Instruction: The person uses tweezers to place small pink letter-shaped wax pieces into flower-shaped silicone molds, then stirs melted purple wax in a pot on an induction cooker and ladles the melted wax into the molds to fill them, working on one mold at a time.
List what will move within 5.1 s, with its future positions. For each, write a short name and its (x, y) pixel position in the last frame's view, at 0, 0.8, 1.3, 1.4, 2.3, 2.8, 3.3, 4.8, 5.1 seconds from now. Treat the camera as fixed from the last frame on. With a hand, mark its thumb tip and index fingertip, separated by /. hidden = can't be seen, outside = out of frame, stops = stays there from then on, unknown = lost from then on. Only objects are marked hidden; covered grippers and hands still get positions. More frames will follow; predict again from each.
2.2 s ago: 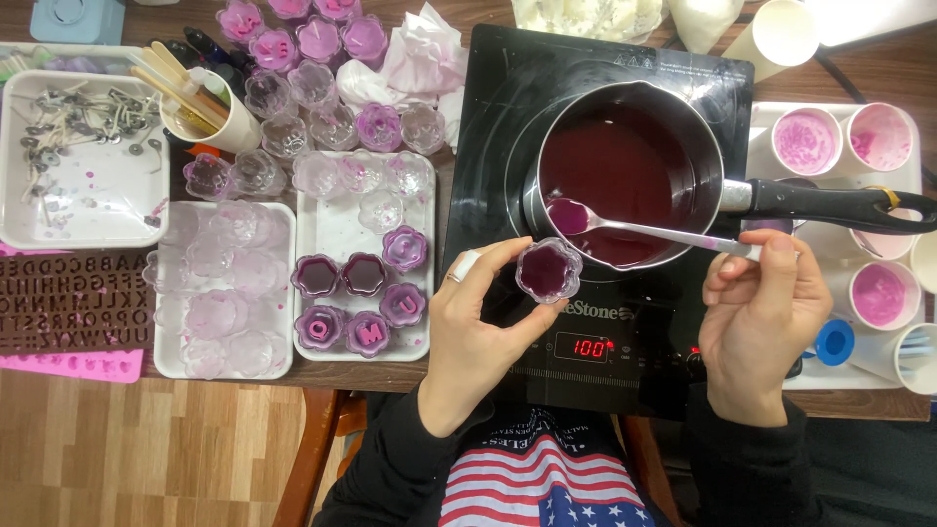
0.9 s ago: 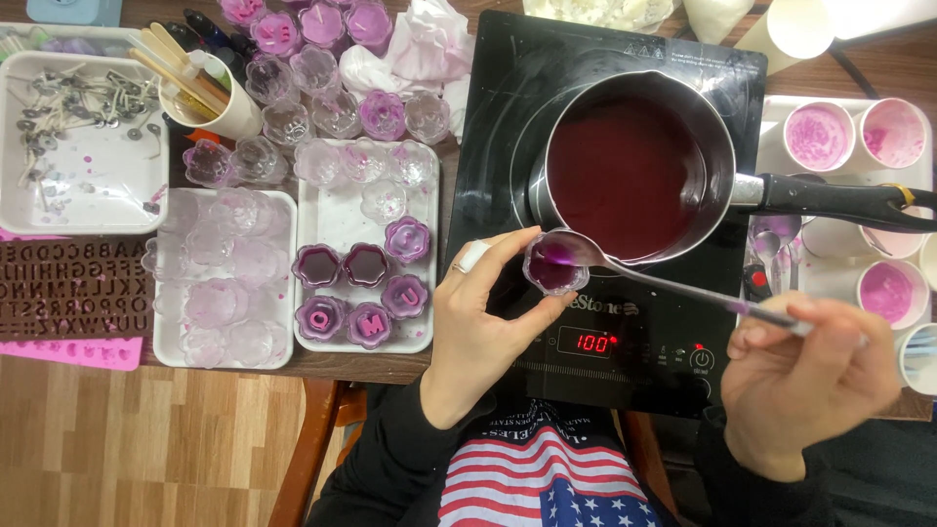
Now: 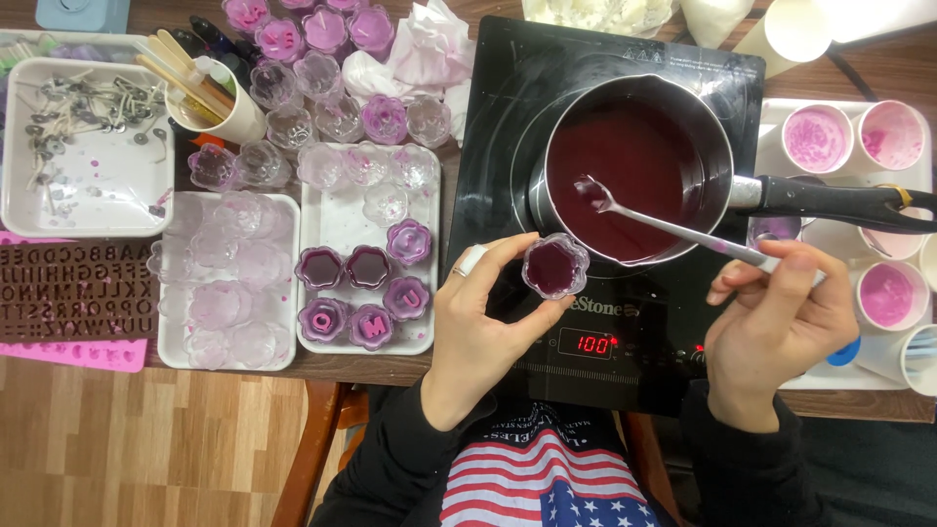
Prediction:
long metal spoon: (691, 234) (685, 219) (673, 268) (670, 274) (711, 233) (674, 236) (675, 217) (710, 239) (692, 229)
right hand: (801, 260)/(762, 267) (822, 246)/(784, 259) (817, 282)/(779, 295) (820, 289)/(777, 303) (869, 280)/(811, 284) (783, 242)/(745, 252) (806, 243)/(771, 253) (869, 282)/(816, 292) (810, 260)/(769, 267)

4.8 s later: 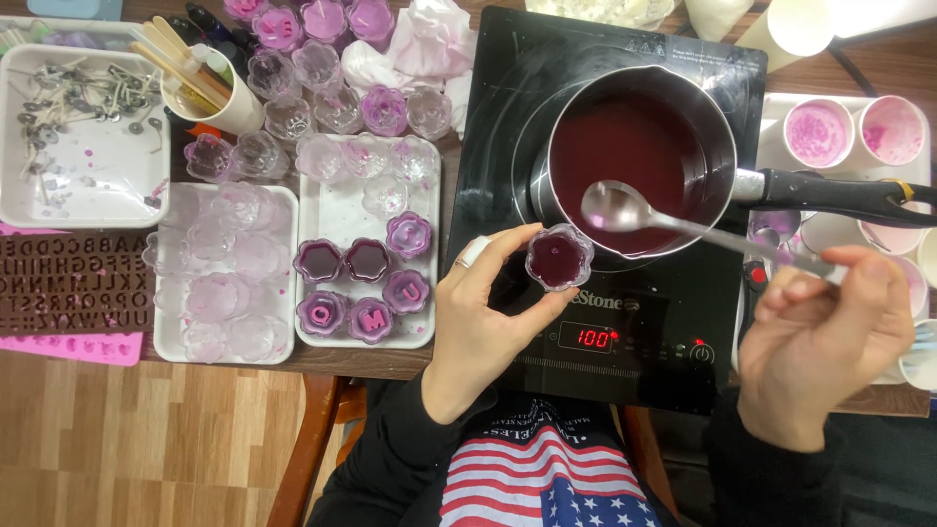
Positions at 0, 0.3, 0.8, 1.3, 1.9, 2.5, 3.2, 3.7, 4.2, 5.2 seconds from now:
long metal spoon: (710, 236) (693, 225) (666, 223) (692, 228) (685, 281) (703, 242) (670, 228) (682, 215) (689, 246) (701, 263)
right hand: (869, 278)/(816, 288) (811, 256)/(769, 263) (791, 241)/(756, 251) (847, 251)/(803, 268) (853, 304)/(803, 312) (864, 274)/(818, 287) (797, 238)/(755, 245) (821, 238)/(780, 252) (842, 257)/(799, 281) (876, 279)/(823, 291)

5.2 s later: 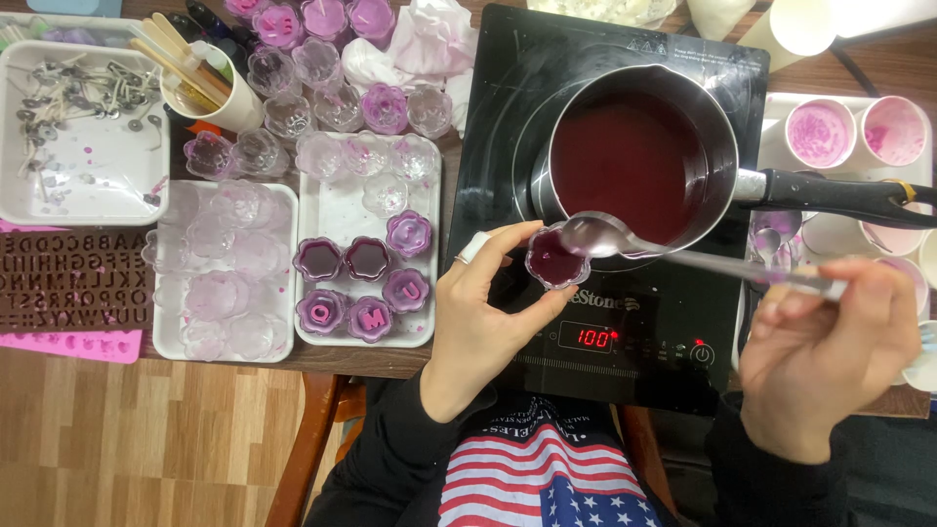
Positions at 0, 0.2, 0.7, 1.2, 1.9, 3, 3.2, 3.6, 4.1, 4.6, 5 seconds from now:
long metal spoon: (701, 262) (706, 221) (668, 226) (682, 218) (693, 234) (695, 270) (704, 233) (684, 219) (670, 217) (686, 209) (693, 211)
right hand: (875, 279)/(823, 290) (868, 262)/(813, 273) (795, 238)/(754, 249) (821, 243)/(781, 258) (846, 253)/(804, 276) (864, 292)/(817, 304) (863, 268)/(817, 281) (818, 245)/(775, 256) (796, 230)/(761, 244) (825, 232)/(785, 249) (836, 234)/(797, 252)

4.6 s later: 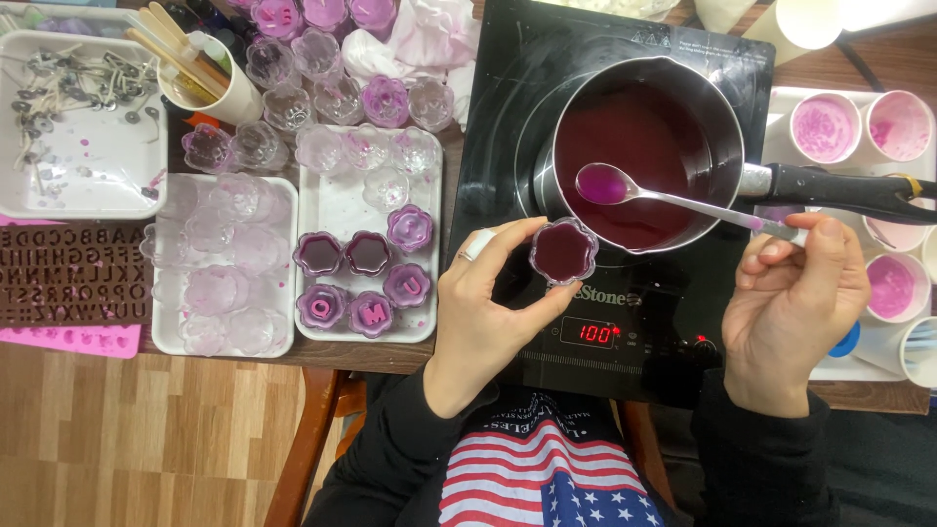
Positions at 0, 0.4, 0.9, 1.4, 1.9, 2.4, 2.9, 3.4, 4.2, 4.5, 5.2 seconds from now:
long metal spoon: (691, 205) (697, 206) (678, 252) (686, 299) (721, 227) (682, 228) (687, 210) (696, 230) (691, 297) (700, 277) (707, 212)
right hand: (832, 229)/(790, 245) (842, 231)/(802, 249) (830, 259)/(790, 277) (871, 378)/(827, 336) (882, 281)/(831, 288) (802, 249)/(760, 255) (820, 237)/(783, 250) (844, 251)/(803, 272) (873, 361)/(820, 330) (887, 315)/(826, 312) (825, 254)/(785, 259)

